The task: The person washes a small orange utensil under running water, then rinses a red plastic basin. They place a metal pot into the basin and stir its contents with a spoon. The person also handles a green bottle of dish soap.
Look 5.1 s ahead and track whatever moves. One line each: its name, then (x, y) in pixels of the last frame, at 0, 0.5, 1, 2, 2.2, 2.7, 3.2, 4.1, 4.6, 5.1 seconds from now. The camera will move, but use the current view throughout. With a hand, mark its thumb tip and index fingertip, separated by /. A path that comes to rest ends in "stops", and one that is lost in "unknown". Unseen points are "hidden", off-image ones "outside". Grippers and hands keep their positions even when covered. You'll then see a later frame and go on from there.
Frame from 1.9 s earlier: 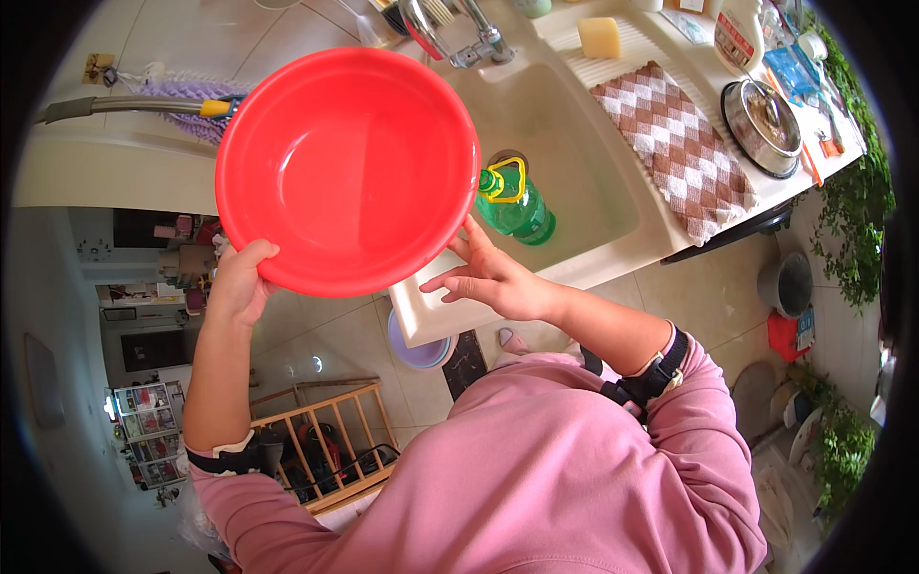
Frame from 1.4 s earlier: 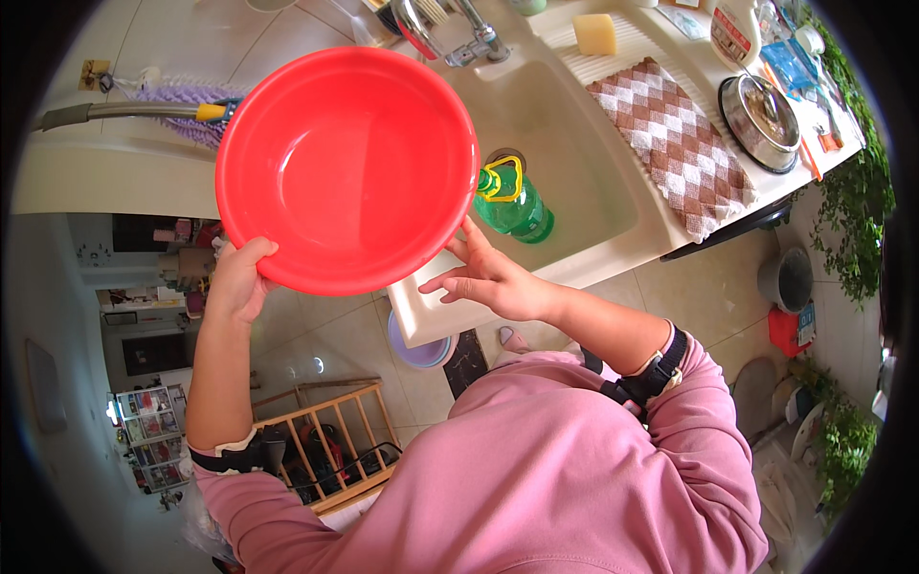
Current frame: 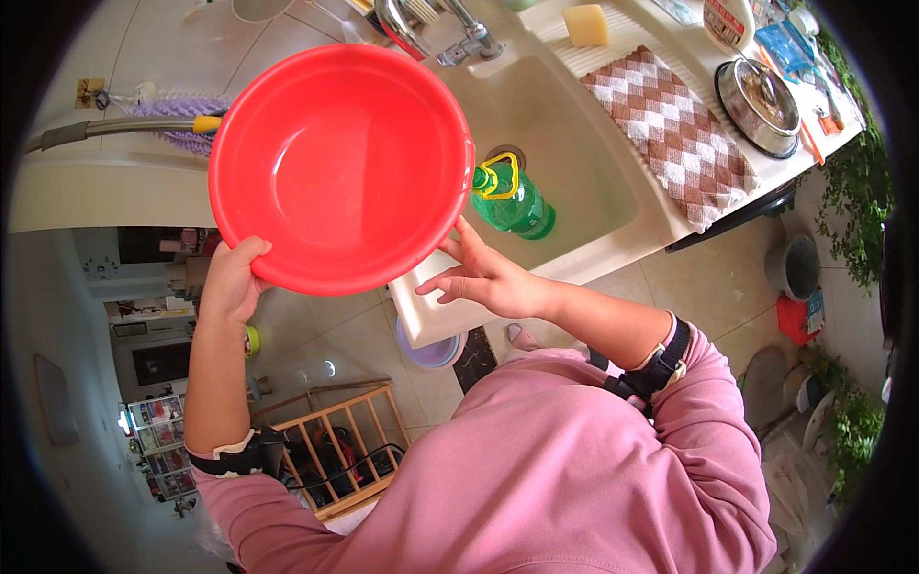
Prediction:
left hand: (263, 238)/(270, 220) (261, 238)/(268, 220) (259, 235)/(265, 218) (258, 235)/(265, 217) (258, 235)/(263, 216) (258, 233)/(263, 214) (258, 234)/(262, 211) (267, 233)/(270, 211) (267, 232)/(271, 211) (270, 220)/(273, 206)

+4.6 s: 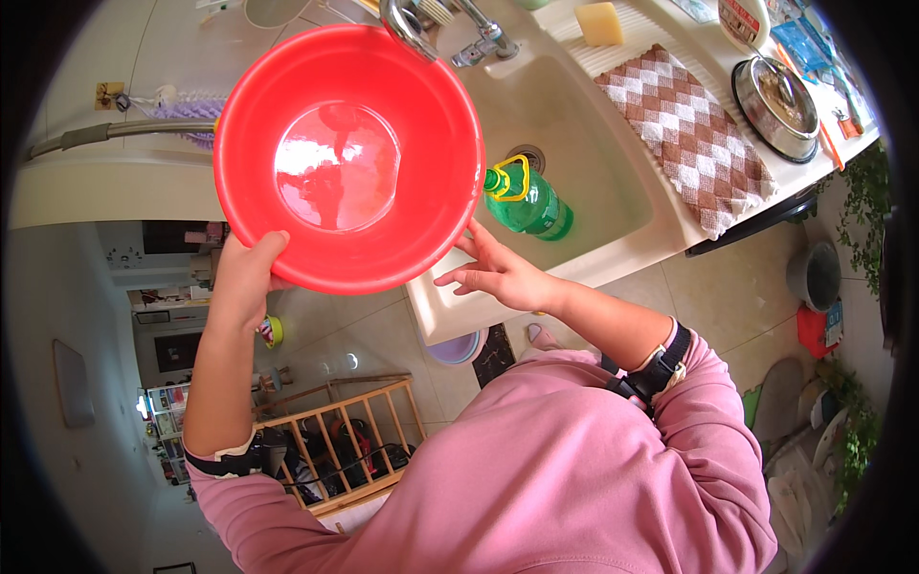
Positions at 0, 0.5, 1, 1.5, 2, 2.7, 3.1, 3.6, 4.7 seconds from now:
red plastic basin: (349, 159) (350, 156) (353, 153) (350, 171) (345, 240) (379, 228) (390, 204) (435, 186) (432, 185)
green plastic bottle with yellow handle: (528, 202) (528, 202) (528, 202) (528, 202) (528, 202) (525, 203) (547, 191) (580, 182) (578, 204)
left hand: (282, 230)/(286, 211) (284, 220)/(288, 206) (293, 227)/(290, 204) (295, 252)/(299, 234) (321, 319)/(321, 300) (369, 314)/(329, 286) (382, 288)/(366, 266) (416, 260)/(414, 242) (419, 256)/(419, 236)
right hand: (458, 271)/(455, 205) (461, 271)/(456, 205) (460, 270)/(456, 205) (464, 264)/(462, 197) (547, 267)/(534, 254) (528, 168)/(535, 164) (545, 130)/(547, 138) (594, 122)/(604, 114) (468, 69)/(474, 65)

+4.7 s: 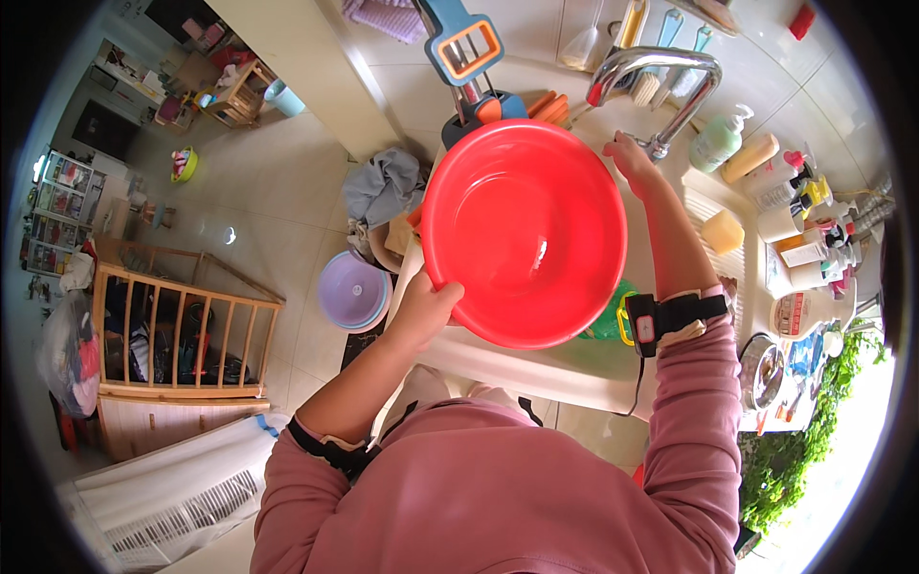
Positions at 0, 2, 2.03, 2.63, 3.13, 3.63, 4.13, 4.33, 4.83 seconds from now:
red plastic basin: (524, 232) (542, 242) (546, 249) (529, 182) (528, 224) (545, 232) (578, 216) (584, 208) (557, 210)
green plastic bottle with yellow handle: (610, 316) (610, 316) (610, 316) (591, 317) (612, 324) (695, 402) (694, 450) (697, 455) (692, 488)
left hand: (462, 286)/(467, 259) (479, 279)/(487, 263) (479, 284)/(489, 271) (481, 256)/(479, 230) (464, 279)/(446, 225) (483, 267)/(477, 221) (513, 252)/(520, 245) (516, 252)/(525, 248) (508, 258)/(510, 236)
right hand: (607, 146)/(611, 145) (616, 333)/(633, 305) (617, 331)/(634, 304) (614, 340)/(626, 341) (660, 301)/(660, 310) (821, 392)/(810, 402) (794, 465)/(788, 492) (791, 487)/(783, 504) (787, 512)/(781, 520)

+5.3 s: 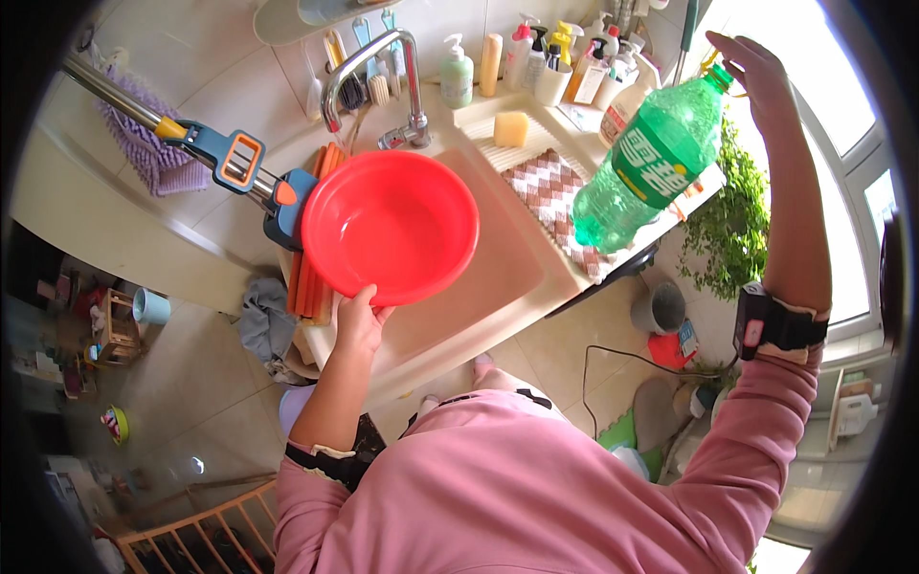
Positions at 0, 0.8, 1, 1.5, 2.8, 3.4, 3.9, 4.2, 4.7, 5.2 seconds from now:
red plastic basin: (389, 227) (387, 225) (388, 225) (392, 222) (402, 212) (410, 256) (390, 278) (403, 298) (408, 305) (407, 305)
green plastic bottle with yellow handle: (653, 162) (605, 88) stops
left hand: (371, 283)/(371, 272) (378, 284)/(374, 276) (379, 282)/(374, 274) (382, 279)/(382, 271) (387, 289)/(383, 276) (385, 317)/(380, 305) (373, 343)/(348, 306) (381, 357)/(363, 318) (385, 364)/(370, 326) (385, 364)/(370, 326)
right hand: (718, 39)/(708, 39) (621, 27)/(637, 28) (622, 29)/(634, 27) (559, 144)/(555, 123) (496, 230)/(489, 225) (497, 196)/(492, 189) (370, 131)/(351, 147) (362, 151)/(346, 172) (366, 159)/(353, 171) (360, 160)/(354, 166)

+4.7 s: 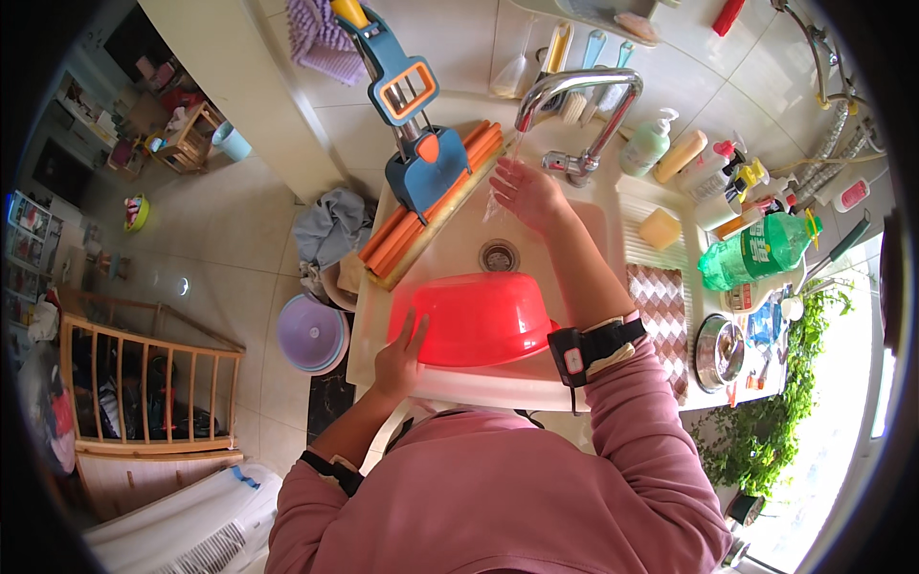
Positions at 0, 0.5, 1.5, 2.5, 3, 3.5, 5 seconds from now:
red plastic basin: (471, 320) (470, 320) (466, 318) (464, 319) (472, 309) (525, 280) (682, 322)
chrome swivel faucet: (593, 77) (593, 77) (593, 77) (593, 77) (592, 77) (631, 123) (686, 141)
left hand: (414, 354)/(426, 316) (414, 353)/(426, 316) (415, 349)/(423, 313) (415, 349)/(422, 313) (412, 341)/(412, 307) (436, 303)/(444, 290) (620, 318)/(621, 318)
right hand: (522, 164)/(502, 164) (518, 161)/(507, 161) (506, 180)/(510, 174) (523, 155)/(502, 160) (535, 132)/(534, 112) (592, 166)/(594, 168) (720, 388)/(720, 390)

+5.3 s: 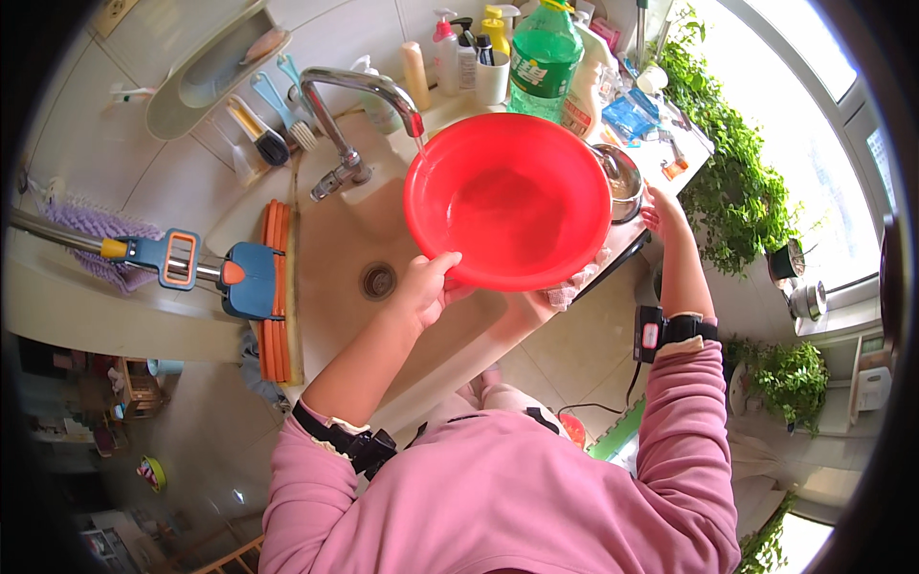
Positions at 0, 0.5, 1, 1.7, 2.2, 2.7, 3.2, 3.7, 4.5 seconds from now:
steel pot with spoon inside: (620, 184) (620, 184) (620, 184) (620, 184) (620, 184) (620, 184) (614, 184) (625, 189) (553, 193)
left hand: (455, 251)/(465, 251) (411, 255)/(445, 262) (328, 329)/(354, 319) (292, 371)/(310, 362) (355, 322)/(372, 318) (372, 330)/(387, 327) (377, 338)/(390, 336) (384, 339)/(398, 336) (477, 189)/(490, 160)
right hand: (647, 186)/(646, 196) (681, 187)/(673, 194) (467, 332)/(403, 281) (406, 352)/(351, 339) (652, 170)/(652, 175) (629, 179)/(639, 185) (629, 181)/(638, 187) (649, 183)/(651, 187) (585, 146)/(588, 157)

